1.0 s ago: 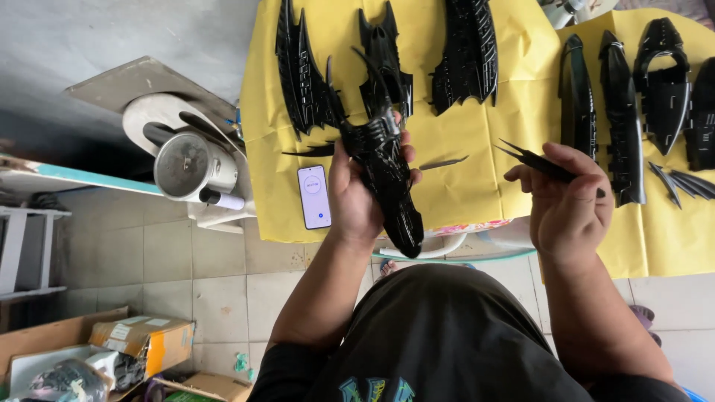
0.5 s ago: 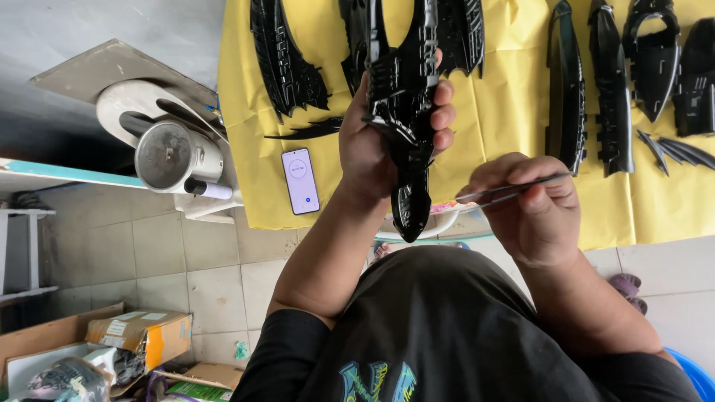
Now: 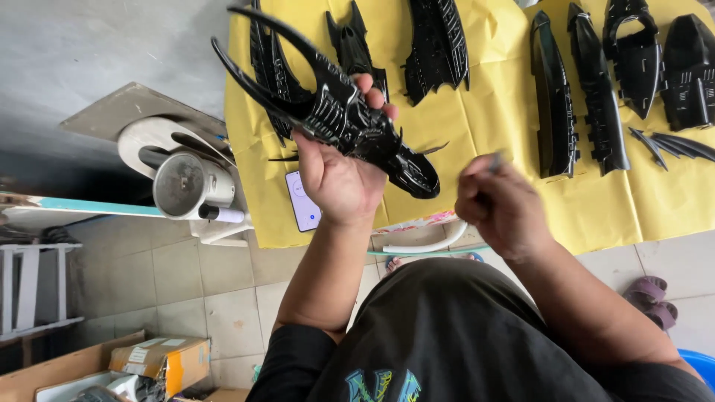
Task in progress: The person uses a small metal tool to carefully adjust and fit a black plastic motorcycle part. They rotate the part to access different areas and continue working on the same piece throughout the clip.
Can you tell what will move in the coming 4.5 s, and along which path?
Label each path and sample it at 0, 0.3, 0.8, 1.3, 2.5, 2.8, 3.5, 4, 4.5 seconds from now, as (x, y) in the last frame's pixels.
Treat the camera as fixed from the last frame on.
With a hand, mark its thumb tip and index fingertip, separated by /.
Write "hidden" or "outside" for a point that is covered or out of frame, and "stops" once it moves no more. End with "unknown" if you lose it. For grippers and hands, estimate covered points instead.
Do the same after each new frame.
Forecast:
glossy black forked plastic part: (352, 125) (358, 139) (406, 127) (416, 137) (390, 212) (393, 201) (434, 171) (427, 172) (417, 173)
dark metal tweezers: (494, 166) (437, 189) (484, 172) (545, 115) (407, 103) (409, 77) (545, 136) (515, 119) (500, 118)
left hand: (297, 131)/(343, 86) (314, 143)/(346, 106) (384, 156)/(431, 120) (470, 127)/(457, 93) (390, 197)/(414, 178) (392, 190)/(410, 174) (451, 198)/(438, 144) (447, 197)/(429, 140) (439, 195)/(421, 139)
right hand: (474, 178)/(476, 186) (450, 180)/(407, 203) (482, 177)/(458, 182) (524, 126)/(505, 111) (392, 137)/(403, 130) (405, 102)/(422, 105) (570, 137)/(557, 124) (533, 128)/(523, 113) (514, 123)/(507, 112)

